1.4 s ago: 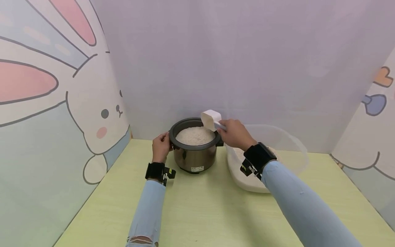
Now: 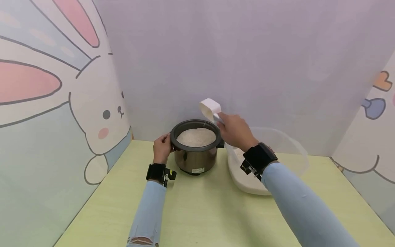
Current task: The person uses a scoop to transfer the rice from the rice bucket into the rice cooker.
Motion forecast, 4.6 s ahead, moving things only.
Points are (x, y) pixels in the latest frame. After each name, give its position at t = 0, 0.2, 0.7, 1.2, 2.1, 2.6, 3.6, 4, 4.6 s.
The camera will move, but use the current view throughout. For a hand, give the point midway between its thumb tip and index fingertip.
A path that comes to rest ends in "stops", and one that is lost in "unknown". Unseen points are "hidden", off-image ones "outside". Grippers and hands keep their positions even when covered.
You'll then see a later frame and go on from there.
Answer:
white plastic rice scoop: (213, 112) (211, 121) (210, 115) (210, 112) (210, 117) (223, 116) (226, 142) (224, 149) (219, 163)
right hand: (220, 122) (218, 130) (218, 126) (219, 125) (219, 129) (225, 131) (226, 154) (222, 161) (216, 175)

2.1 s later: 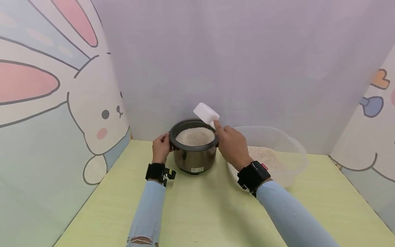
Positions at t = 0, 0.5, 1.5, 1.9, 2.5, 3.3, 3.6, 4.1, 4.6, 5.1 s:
white plastic rice scoop: (209, 116) (222, 115) (225, 141) (223, 148) (218, 163) (218, 173) (218, 175) (220, 175) (217, 176) (222, 178)
right hand: (218, 128) (225, 130) (225, 153) (221, 161) (215, 174) (216, 181) (216, 184) (214, 186) (214, 188) (221, 185)

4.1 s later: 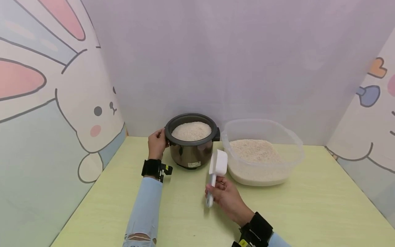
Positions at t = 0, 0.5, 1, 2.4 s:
right hand: (211, 181) (211, 183) (218, 180) (220, 174)

